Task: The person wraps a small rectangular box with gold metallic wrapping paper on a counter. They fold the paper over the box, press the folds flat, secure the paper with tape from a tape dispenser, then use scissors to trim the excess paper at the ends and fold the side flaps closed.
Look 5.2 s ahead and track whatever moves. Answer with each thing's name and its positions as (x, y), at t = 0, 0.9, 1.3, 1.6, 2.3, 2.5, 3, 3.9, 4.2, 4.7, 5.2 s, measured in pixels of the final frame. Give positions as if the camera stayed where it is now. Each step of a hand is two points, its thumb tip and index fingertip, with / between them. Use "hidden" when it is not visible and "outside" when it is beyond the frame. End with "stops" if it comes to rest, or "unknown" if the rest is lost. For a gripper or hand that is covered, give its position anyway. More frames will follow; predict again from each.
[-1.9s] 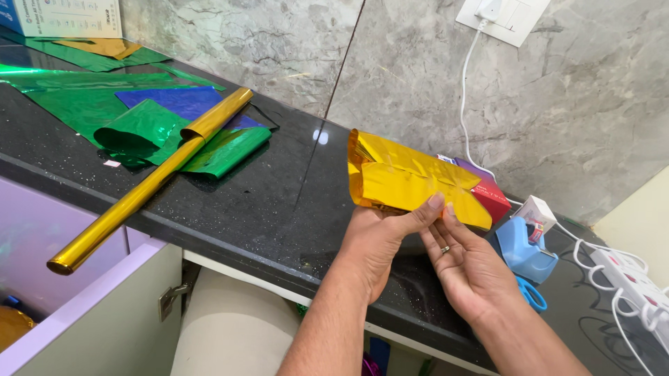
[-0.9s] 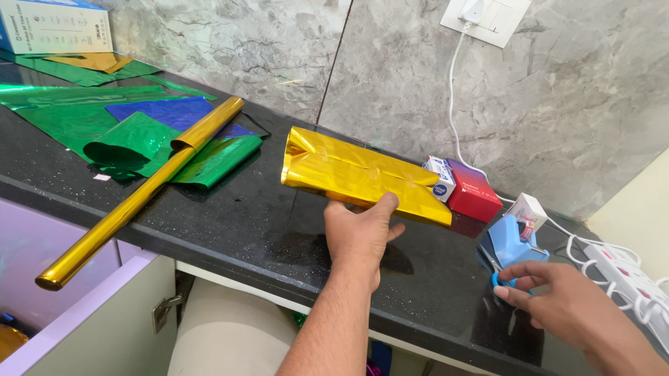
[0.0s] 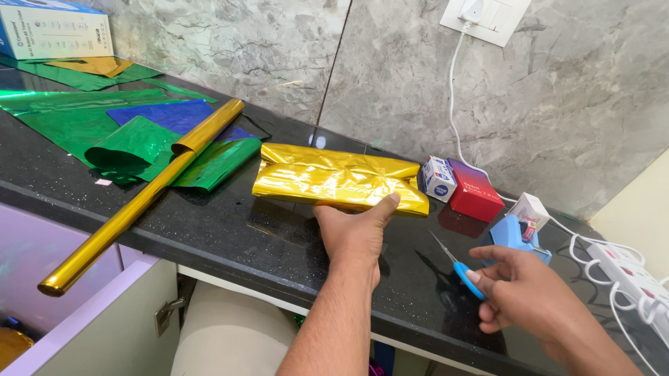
box wrapped in gold foil paper: (340, 179) (339, 165) (338, 161) (335, 167) (332, 155) (332, 156) (332, 156) (331, 157) (331, 156) (338, 156) (339, 159)
blue-handled scissors: (459, 268) (462, 232) (457, 246) (446, 245) (421, 228) stops
left hand: (397, 201)/(345, 187) (393, 192)/(340, 176) (389, 189)/(327, 168) (400, 194)/(341, 168) (397, 177)/(358, 160) (397, 177)/(356, 158) (399, 178)/(360, 160) (402, 181)/(361, 159) (402, 181)/(361, 162) (406, 186)/(365, 163) (395, 181)/(355, 162)
right hand: (474, 279)/(475, 262) (486, 271)/(461, 250) (449, 259)/(438, 254) (442, 259)/(424, 252) (424, 255)/(406, 238) (411, 246)/(404, 243) (409, 240)/(402, 238) (404, 243)/(398, 243) (404, 242)/(399, 244) (404, 238)/(399, 253) (404, 240)/(398, 248)

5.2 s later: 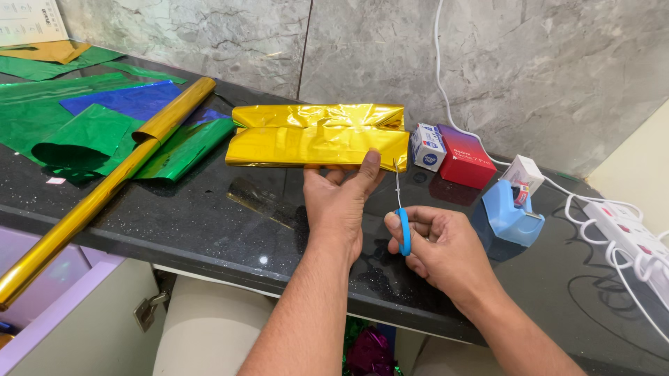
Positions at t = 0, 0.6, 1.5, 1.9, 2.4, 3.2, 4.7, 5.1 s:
box wrapped in gold foil paper: (318, 137) (317, 130) (317, 132) (318, 134) (318, 136) (327, 134) (334, 132) (335, 131)
blue-handled scissors: (400, 209) (402, 206) (403, 206) (403, 203) (403, 202) (406, 202) (410, 199) (411, 198)
left hand: (378, 158)/(337, 140) (384, 158)/(342, 138) (385, 158)/(344, 141) (383, 160)/(344, 141) (382, 157)/(344, 140) (392, 164)/(354, 144) (397, 165)/(356, 143) (398, 167)/(357, 144)
right hand: (390, 221)/(386, 228) (394, 215)/(386, 224) (393, 217)/(389, 228) (398, 212)/(387, 223) (400, 212)/(385, 221) (396, 214)/(388, 223) (401, 210)/(390, 220) (400, 209)/(391, 222)

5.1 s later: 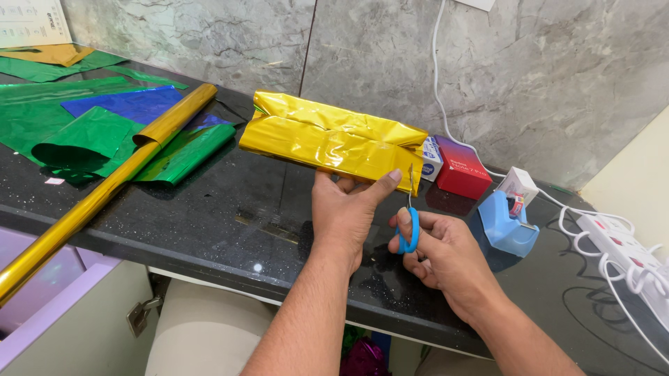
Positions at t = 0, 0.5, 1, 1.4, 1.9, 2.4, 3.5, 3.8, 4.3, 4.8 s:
box wrapped in gold foil paper: (334, 140) (339, 140) (341, 137) (343, 136) (345, 136) (347, 135) (352, 138) (354, 137) (344, 146) (331, 140)
blue-handled scissors: (410, 207) (412, 205) (414, 203) (415, 203) (418, 202) (418, 201) (425, 200) (428, 196) (423, 199) (422, 201)
left hand: (398, 177)/(357, 153) (399, 180)/(361, 153) (403, 183)/(363, 154) (405, 184)/(365, 154) (407, 186)/(366, 156) (408, 187)/(370, 159) (409, 187)/(373, 161) (411, 189)/(373, 160) (389, 169)/(358, 154) (387, 173)/(361, 156)
right hand: (399, 218)/(390, 230) (402, 215)/(392, 227) (406, 208)/(395, 225) (408, 207)/(395, 221) (409, 207)/(397, 222) (408, 205)/(399, 222) (418, 200)/(401, 214) (421, 196)/(403, 217) (416, 203)/(401, 215) (420, 211)/(400, 212)

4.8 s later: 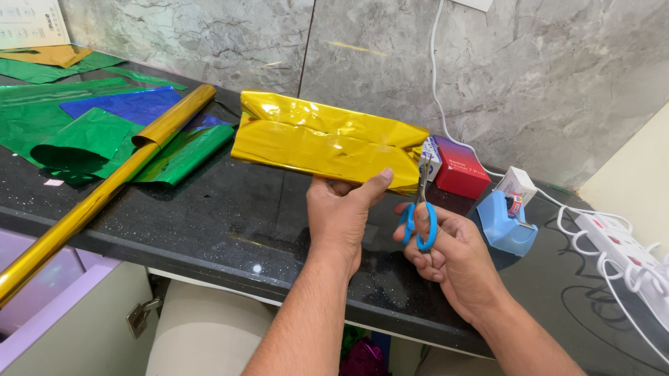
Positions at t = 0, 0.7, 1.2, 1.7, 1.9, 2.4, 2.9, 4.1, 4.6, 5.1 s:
box wrapped in gold foil paper: (330, 141) (347, 145) (341, 145) (340, 144) (340, 144) (341, 145) (353, 146) (346, 146) (347, 146) (352, 146)
left hand: (387, 174)/(360, 157) (400, 182)/(375, 162) (393, 176)/(368, 156) (393, 176)/(368, 157) (393, 176)/(369, 157) (395, 175)/(370, 156) (404, 186)/(380, 164) (398, 181)/(375, 161) (399, 179)/(377, 159) (404, 184)/(378, 164)
right hand: (419, 212)/(400, 213) (425, 203)/(407, 231) (422, 208)/(398, 216) (426, 206)/(402, 213) (425, 208)/(401, 215) (424, 204)/(401, 219) (435, 197)/(410, 228) (428, 206)/(401, 215) (429, 204)/(401, 214) (432, 199)/(412, 231)

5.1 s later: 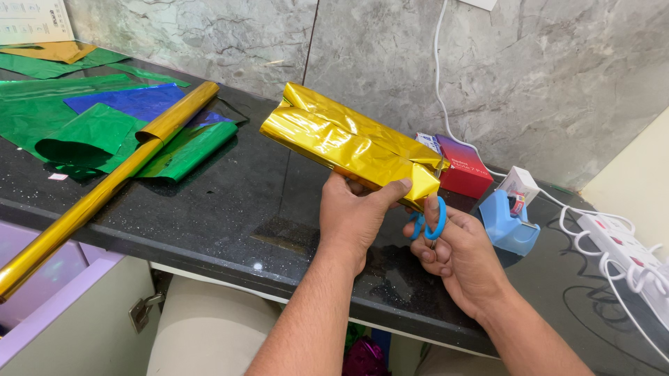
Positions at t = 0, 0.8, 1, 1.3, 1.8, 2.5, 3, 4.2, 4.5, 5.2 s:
box wrapped in gold foil paper: (353, 144) (354, 138) (353, 137) (354, 135) (351, 136) (349, 132) (326, 142) (360, 161) (347, 155) (324, 141)
blue-handled scissors: (434, 204) (438, 201) (435, 201) (438, 197) (435, 198) (436, 196) (442, 193) (454, 198) (453, 199) (429, 200)
left hand: (406, 182)/(380, 162) (405, 188)/(379, 164) (403, 189)/(377, 164) (402, 191)/(378, 162) (400, 191)/(369, 157) (396, 192)/(360, 157) (375, 190)/(321, 146) (414, 196)/(398, 168) (383, 173)/(367, 157) (355, 161)/(331, 148)
right hand: (434, 198)/(414, 229) (440, 197)/(417, 230) (435, 198)/(418, 231) (445, 197)/(421, 230) (441, 198)/(415, 233) (436, 200)/(420, 230) (439, 207)/(420, 198) (444, 200)/(437, 193) (444, 201)/(438, 190) (429, 209)/(410, 200)

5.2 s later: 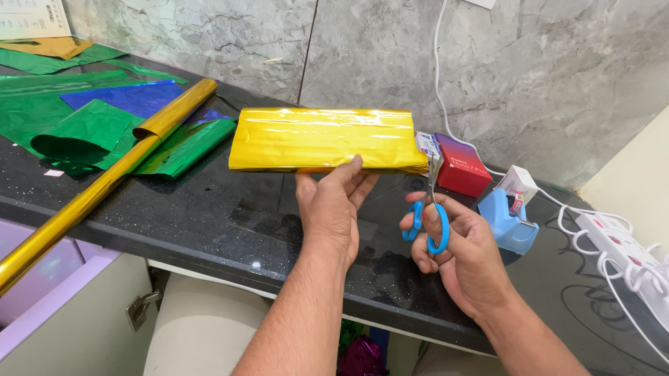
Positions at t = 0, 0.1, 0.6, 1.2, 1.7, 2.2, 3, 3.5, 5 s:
box wrapped in gold foil paper: (325, 140) (325, 143) (338, 146) (329, 142) stops
blue-handled scissors: (430, 201) (431, 199) (411, 211) (419, 203) (418, 207) (419, 204) (417, 205) (416, 208) (421, 202)
left hand: (356, 160)/(332, 147) (355, 153)/(334, 142) (353, 154)/(347, 150) (362, 161)/(339, 147) (363, 159)/(341, 147) (365, 159)/(341, 147) (364, 159)/(339, 153) (364, 159)/(337, 151) (371, 160)/(337, 152)
right hand: (429, 209)/(411, 200) (425, 209)/(412, 199) (392, 227)/(399, 202) (419, 213)/(402, 212) (412, 216)/(402, 215) (416, 211)/(400, 215) (414, 212)/(400, 216) (411, 216)/(401, 218) (420, 207)/(404, 218)

